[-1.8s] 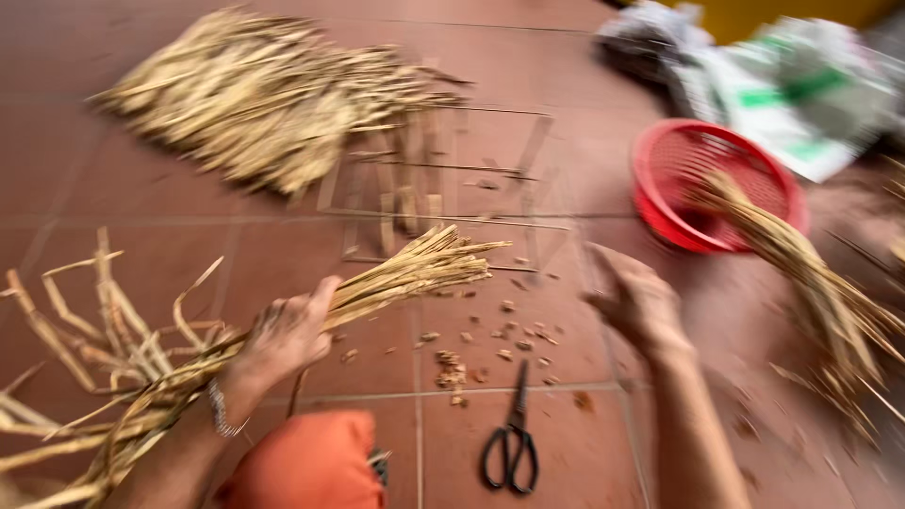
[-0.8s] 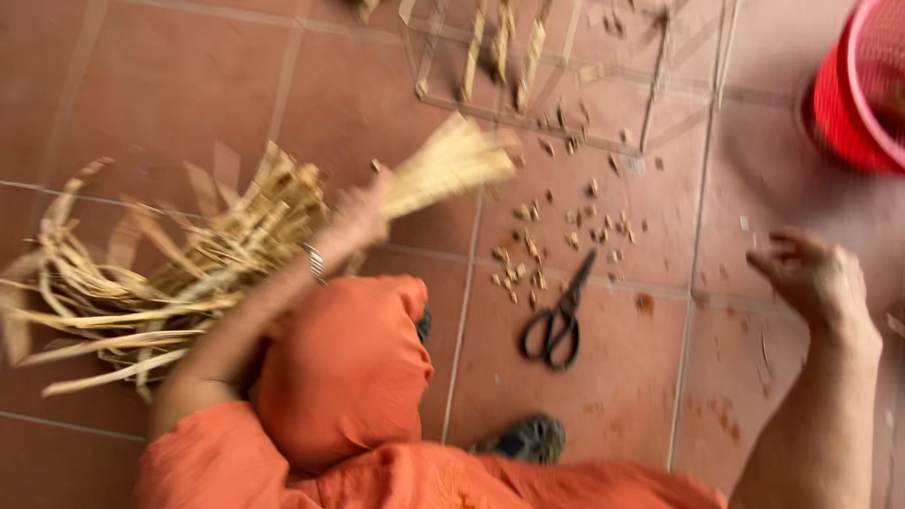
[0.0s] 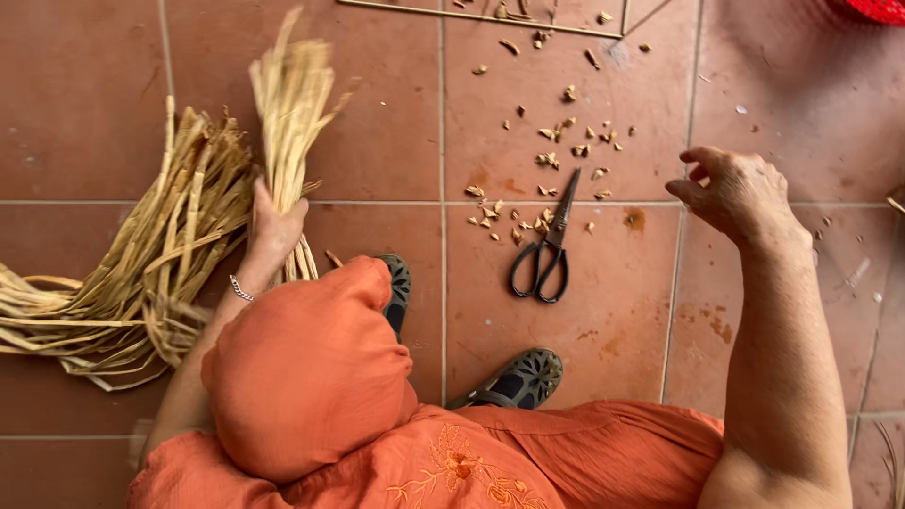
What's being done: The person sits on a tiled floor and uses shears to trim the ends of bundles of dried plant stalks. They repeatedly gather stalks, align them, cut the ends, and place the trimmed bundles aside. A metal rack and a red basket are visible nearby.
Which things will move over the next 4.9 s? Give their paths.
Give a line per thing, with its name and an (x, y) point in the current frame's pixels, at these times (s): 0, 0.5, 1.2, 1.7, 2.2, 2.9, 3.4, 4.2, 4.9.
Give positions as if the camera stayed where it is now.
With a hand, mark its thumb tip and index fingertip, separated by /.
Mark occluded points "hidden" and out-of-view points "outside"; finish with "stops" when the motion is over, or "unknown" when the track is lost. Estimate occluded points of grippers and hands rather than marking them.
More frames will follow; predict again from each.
black shears: (552, 240) (552, 240) (552, 240) (552, 240) (552, 240) (552, 240) (545, 236) (541, 246) (497, 240)
bundle of dried stalks: (286, 177) (393, 162) (435, 192) (432, 204) (382, 227) (387, 219) (395, 213) (397, 207) (403, 206)
left hand: (304, 206)/(274, 178) (385, 196)/(376, 143) (406, 244)/(411, 191) (340, 279)/(340, 230) (239, 286)/(208, 266) (385, 124)/(387, 115) (452, 224)/(449, 193) (459, 199)/(456, 198) (472, 207)/(471, 212)
right hand: (672, 186)/(686, 158) (638, 206)/(649, 176) (465, 209)/(468, 181) (498, 144)/(494, 147) (450, 169)/(437, 157) (420, 210)/(447, 218) (523, 252)/(556, 246) (551, 262)/(521, 244) (487, 253)/(492, 236)

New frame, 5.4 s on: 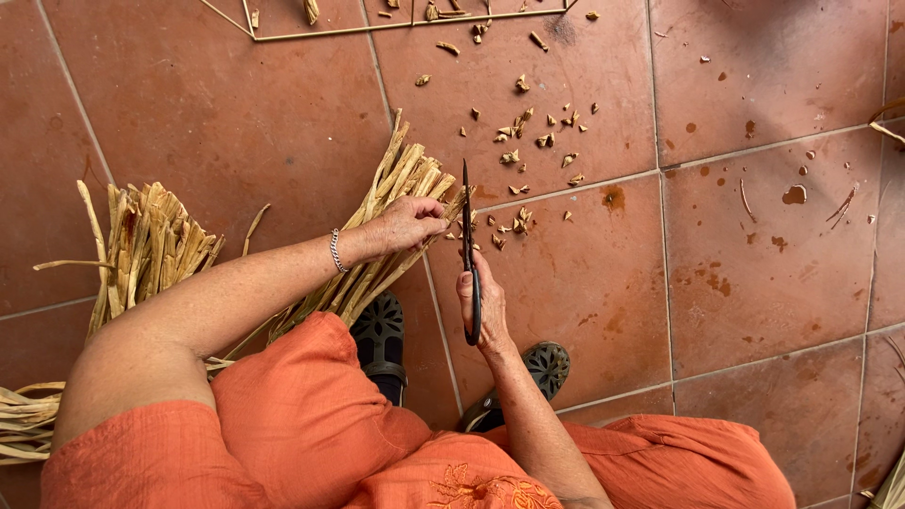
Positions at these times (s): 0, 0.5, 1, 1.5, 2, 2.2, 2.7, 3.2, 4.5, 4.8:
black shears: (468, 257) (477, 259) (475, 261) (468, 266) (471, 270) (480, 268) (455, 270) (455, 274) (468, 268) (465, 271)
left hand: (444, 225)/(443, 229) (424, 220)/(426, 217) (417, 216)/(411, 214) (430, 229)/(431, 230) (432, 234)/(426, 241) (407, 202)/(403, 202) (413, 212)/(399, 219) (424, 230)/(419, 234) (427, 250)/(429, 234) (427, 247)/(425, 240)
right hand: (464, 270)/(470, 249) (472, 268)/(466, 264) (473, 265)/(464, 262) (466, 272)/(459, 261) (471, 273)/(456, 274) (482, 267)/(464, 268) (457, 277)/(445, 270) (454, 277)/(444, 277) (464, 274)/(463, 266) (459, 277)/(462, 274)

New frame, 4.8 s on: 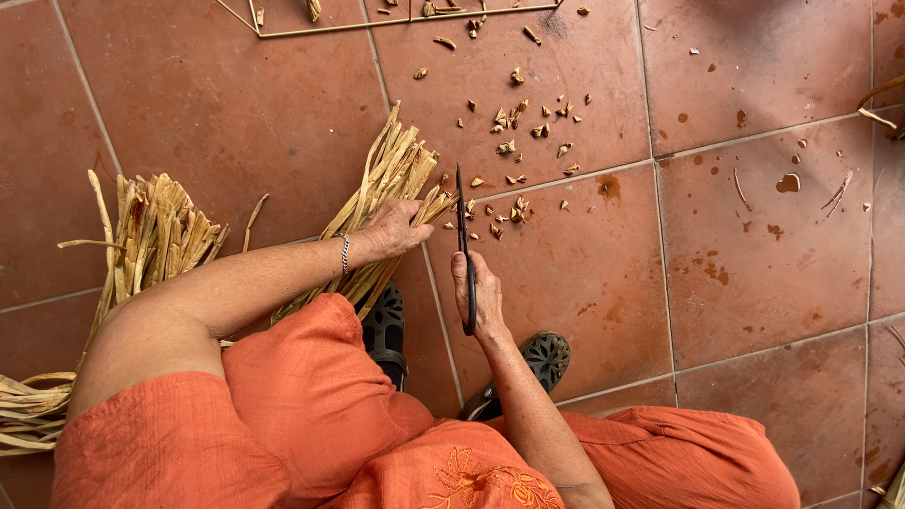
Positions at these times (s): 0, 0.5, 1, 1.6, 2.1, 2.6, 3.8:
left hand: (426, 230)/(424, 224) (405, 201)/(387, 187) (410, 206)/(406, 209) (431, 212)/(424, 221) (418, 218)/(403, 206) (413, 223)/(395, 208) (428, 210)/(422, 204)
right hand: (458, 257)/(461, 258) (481, 248)/(464, 257) (457, 255)/(447, 247) (456, 252)/(455, 250) (479, 247)/(463, 252) (462, 255)/(449, 255) (455, 254)/(456, 256)

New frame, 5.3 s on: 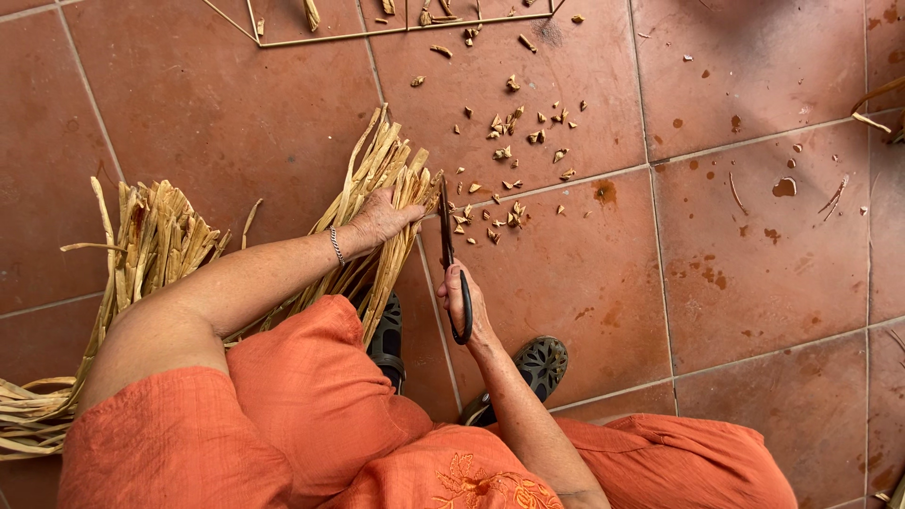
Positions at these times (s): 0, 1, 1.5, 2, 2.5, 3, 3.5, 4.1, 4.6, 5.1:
black shears: (450, 260) (473, 257) (459, 260) (461, 255) (462, 255) (495, 245) (507, 206) stops
bundle of dried stalks: (368, 238) (365, 238) (364, 240) (369, 239) (369, 240) (372, 239) (367, 215) (411, 174) (399, 172) (397, 152)
slim bundle of dried stalks: hidden hidden hidden hidden hidden hidden (458, 234) (664, 256) (600, 232) (719, 199)
left hand: (421, 212)/(417, 212) (412, 207)/(397, 185) (415, 217)/(396, 194) (425, 230)/(417, 223) (425, 231)/(416, 226) (434, 218)/(417, 221) (506, 152)/(493, 168) (438, 189)/(457, 183) (470, 241)/(489, 238) (439, 246)/(443, 192)
right hand: (454, 263)/(443, 257) (478, 255)/(456, 264) (461, 261)/(449, 266) (463, 260)/(457, 252) (459, 259)/(459, 253) (476, 249)/(496, 246) (429, 264)/(461, 214) (745, 201)/(725, 208) (664, 184)/(662, 174) (782, 144)/(759, 160)

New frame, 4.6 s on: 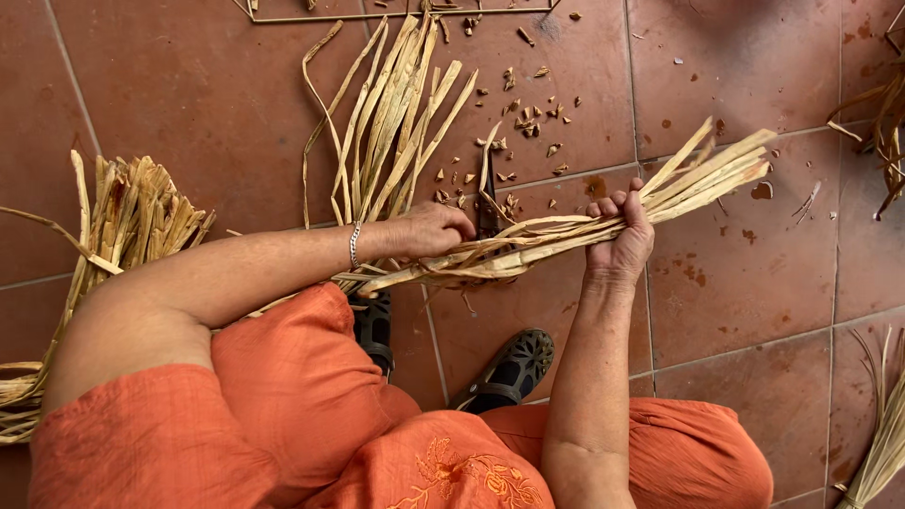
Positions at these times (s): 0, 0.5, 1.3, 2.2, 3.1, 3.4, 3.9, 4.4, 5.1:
bundle of dried stalks: (379, 163) (378, 141) (381, 129) stops
slim bundle of dried stalks: (580, 230) (695, 203) (609, 120) (245, 97) outside outside (84, 282) hidden hidden
large pile of dried stalks: (99, 269) (99, 269) (99, 269) (99, 269) (99, 269) (99, 269) (99, 269) (74, 292) (7, 269)
left hand: (450, 235)/(470, 234) (419, 240)/(424, 185) (470, 172)/(472, 138) unknown
right hand: (643, 185)/(642, 175) (756, 151)/(735, 166) (580, 127)/(586, 97) (425, 178)/(430, 159) (419, 209)/(417, 195) (423, 215)/(413, 200) (418, 233)/(402, 209) (399, 214)/(385, 183) (392, 233)/(364, 196)

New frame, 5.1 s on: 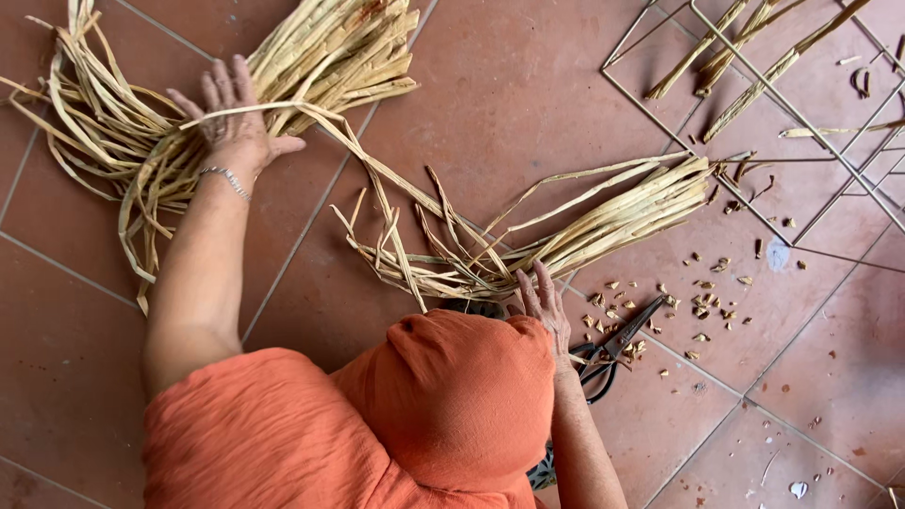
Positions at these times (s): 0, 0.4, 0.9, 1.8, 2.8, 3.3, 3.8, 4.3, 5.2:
black shears: (614, 348) (614, 348) (614, 348) (614, 348) (596, 364) (612, 390) (609, 394) (604, 391) (579, 369)
large pile of dried stalks: (233, 106) (263, 118) stops
a few long dried stalks: (346, 144) (346, 144) (320, 136) (560, 315) (557, 195) (603, 236) (560, 319) (557, 337) (529, 195)
left hand: (300, 145)/(232, 50) (353, 194)/(391, 170) (365, 159)/(353, 146) (585, 314)/(568, 313) (624, 191)/(610, 182) (629, 240)/(631, 232) (592, 330)/(577, 330) (582, 351)/(566, 350) (580, 193)/(578, 167)
right hand: (510, 313)/(520, 271) (523, 295)/(524, 273) (570, 298)/(575, 283) (609, 324)/(605, 301) (555, 387)/(588, 383) (601, 408)/(621, 397) (631, 421)/(601, 376) (618, 414)/(590, 372) (599, 377)/(561, 353)

